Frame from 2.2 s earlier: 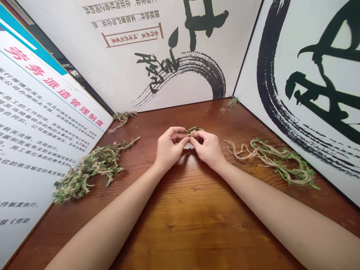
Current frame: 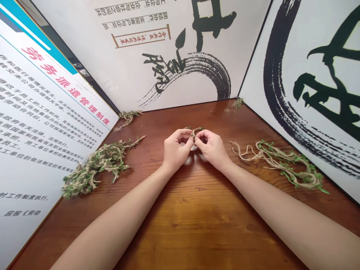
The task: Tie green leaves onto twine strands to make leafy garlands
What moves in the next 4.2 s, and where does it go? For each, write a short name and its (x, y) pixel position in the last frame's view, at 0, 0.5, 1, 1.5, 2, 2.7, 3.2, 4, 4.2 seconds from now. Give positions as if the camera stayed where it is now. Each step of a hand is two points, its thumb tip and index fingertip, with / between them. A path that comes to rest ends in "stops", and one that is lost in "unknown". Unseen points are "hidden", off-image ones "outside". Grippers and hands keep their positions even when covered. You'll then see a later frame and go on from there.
left hand: (194, 138)/(192, 133) (190, 139)/(186, 136) (192, 140)/(194, 138) (195, 137)/(191, 137) (195, 137)/(194, 134) (191, 136)/(187, 139) (188, 132)/(184, 138) (186, 130)/(183, 135) (184, 128)/(182, 132)
right hand: (194, 139)/(196, 141) (192, 138)/(194, 140) (193, 136)/(193, 137) (195, 134)/(195, 136) (191, 137)/(191, 139) (189, 140)/(188, 143) (190, 140)/(196, 139) (191, 138)/(190, 138) (191, 138)/(189, 138)

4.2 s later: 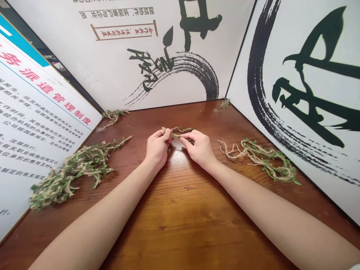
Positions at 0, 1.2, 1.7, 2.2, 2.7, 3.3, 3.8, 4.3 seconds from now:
short leafy twine garland: (177, 132) (159, 127) (139, 141) (103, 168) stops
long leafy twine strand: (261, 157) (261, 157) (258, 154) (234, 151) (226, 151) (199, 117) (206, 107) (198, 141)
left hand: (173, 128)/(170, 133) (159, 128)/(151, 133) (147, 131)/(139, 121) (218, 137)/(201, 120) (191, 120)/(182, 134) (165, 118)/(161, 124) (152, 102)/(147, 110) (188, 146)/(202, 110)
right hand: (180, 138)/(178, 138) (189, 137)/(181, 132) (253, 141)/(254, 136) (218, 135)/(221, 138) (218, 138)/(212, 123) (234, 132)/(227, 130) (284, 112)/(267, 127) (208, 150)/(200, 150)

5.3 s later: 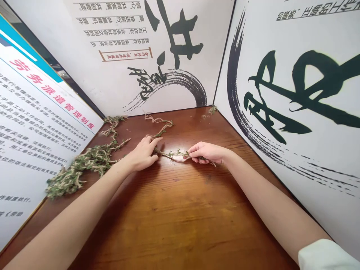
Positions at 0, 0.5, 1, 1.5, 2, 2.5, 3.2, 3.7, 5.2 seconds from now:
long leafy twine strand: (160, 152) (153, 150) (151, 151) (150, 148) (151, 148) (154, 146) (157, 146) (159, 145) (163, 148)
left hand: (156, 155)/(162, 139) (188, 159)/(189, 149) (185, 156)/(181, 160) (184, 147)/(182, 151) (184, 153)/(184, 155) (184, 153)/(188, 145) (188, 157)/(189, 157) (183, 156)/(187, 158) (187, 156)/(188, 158)
right hand: (190, 159)/(195, 160) (191, 158)/(187, 157) (195, 157)/(197, 160) (190, 146)/(196, 151) (183, 144)/(181, 147) (188, 152)/(190, 158) (191, 153)/(191, 161) (192, 157)/(194, 160) (192, 159)/(192, 158)

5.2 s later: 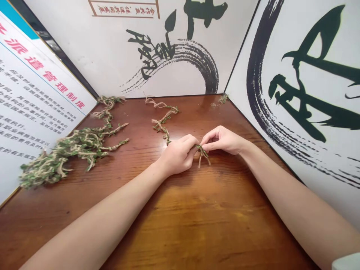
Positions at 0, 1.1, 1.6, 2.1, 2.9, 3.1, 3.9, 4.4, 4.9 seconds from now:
long leafy twine strand: (166, 136) (168, 135) (168, 133) (167, 131) (167, 129) (166, 128) stops
left hand: (195, 147)/(197, 150) (198, 145)/(196, 146) (201, 143)/(197, 146) (197, 138)/(192, 142) (199, 139)/(191, 144) (196, 140)/(189, 145) (190, 135)/(188, 140) (193, 134)/(190, 138) (193, 138)/(187, 142)
right hand: (202, 151)/(201, 150) (201, 149)/(203, 148) (199, 149)/(202, 147) (195, 142)/(196, 140) (194, 145)/(195, 144) (194, 143)/(196, 143) (195, 138)/(194, 139) (194, 138)/(194, 135) (192, 139)/(191, 142)

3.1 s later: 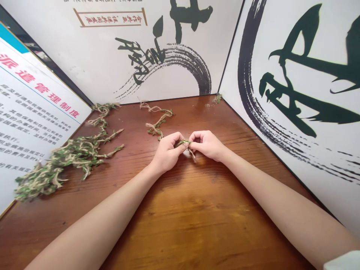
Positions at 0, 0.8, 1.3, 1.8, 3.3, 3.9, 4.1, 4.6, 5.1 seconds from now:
left hand: (190, 143)/(183, 148) (184, 139)/(183, 143) (187, 137)/(184, 141) (186, 141)/(182, 146) (187, 141)/(183, 142) (190, 140)/(188, 137) (188, 140)/(186, 140) stops
right hand: (188, 147)/(190, 146) (189, 141)/(188, 142) (187, 141)/(187, 138) (186, 143)/(184, 145) (186, 141)/(189, 140) (189, 134)/(190, 136) (186, 142)/(188, 138) (187, 138)/(191, 138) (187, 135)/(190, 138)

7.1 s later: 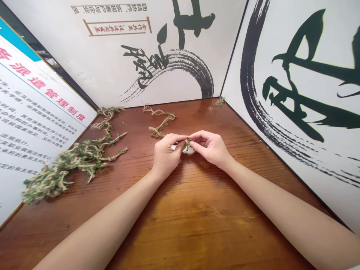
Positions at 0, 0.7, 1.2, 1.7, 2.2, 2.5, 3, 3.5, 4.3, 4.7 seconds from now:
long leafy twine strand: (160, 134) (161, 135) (161, 135) (158, 134) (159, 133) (159, 134) (159, 134) (166, 136) (174, 137) (202, 130)
left hand: (184, 141)/(188, 139) (187, 143)/(191, 142) (190, 147)/(190, 147) (187, 144)/(186, 145) (187, 142)/(187, 144) (188, 143)/(189, 145) (185, 140)/(182, 142) (190, 141)/(188, 148) (191, 143)/(189, 151) (184, 137)/(185, 145)
right hand: (189, 143)/(189, 141) (193, 148)/(195, 149) (194, 144)/(195, 143) (192, 142)/(191, 142) (192, 143)/(193, 142) (189, 143)/(191, 145) (197, 148)/(199, 147) (188, 147)/(187, 142) (196, 140)/(200, 135) (232, 124)/(230, 115)

